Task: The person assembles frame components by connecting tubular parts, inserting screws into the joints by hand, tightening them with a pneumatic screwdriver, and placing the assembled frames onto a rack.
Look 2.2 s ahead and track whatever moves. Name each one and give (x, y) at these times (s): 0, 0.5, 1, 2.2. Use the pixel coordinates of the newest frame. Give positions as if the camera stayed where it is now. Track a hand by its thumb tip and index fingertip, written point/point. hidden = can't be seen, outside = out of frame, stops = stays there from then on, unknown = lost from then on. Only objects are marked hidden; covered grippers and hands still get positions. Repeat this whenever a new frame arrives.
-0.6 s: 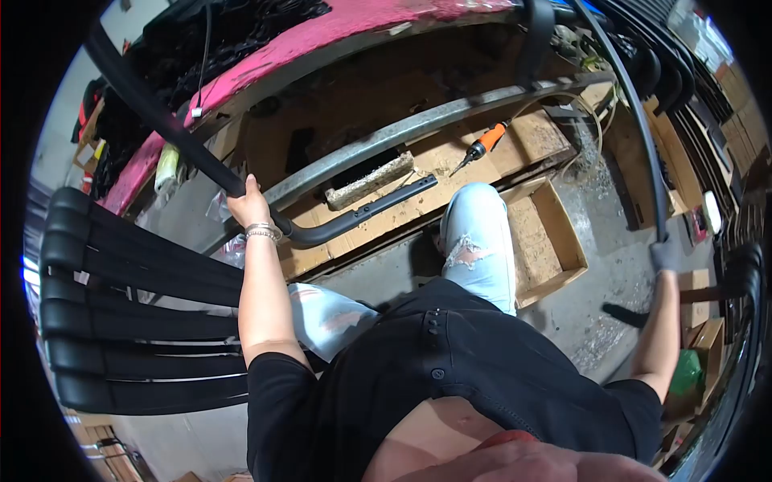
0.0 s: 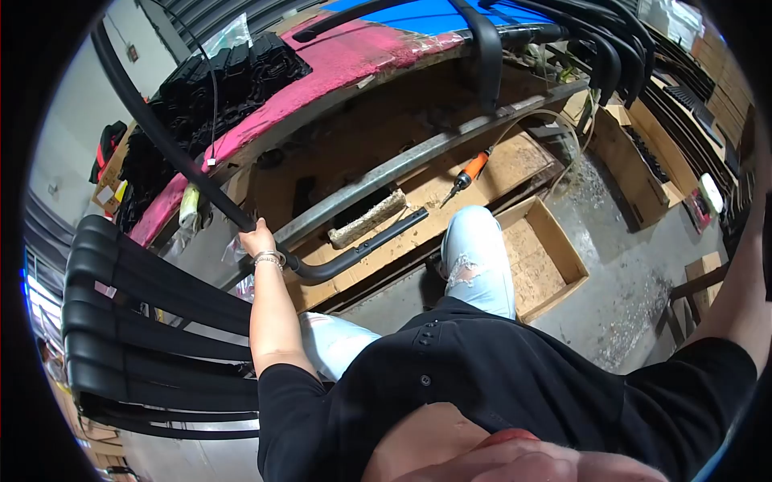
curved black tube with cable: (172, 151) (167, 153) (156, 183) hidden
bent black metal tube: (619, 103) (620, 74) (591, 52) (591, 52)
right hand: (723, 146)/(723, 140) (642, 99)/(646, 93) outside unknown

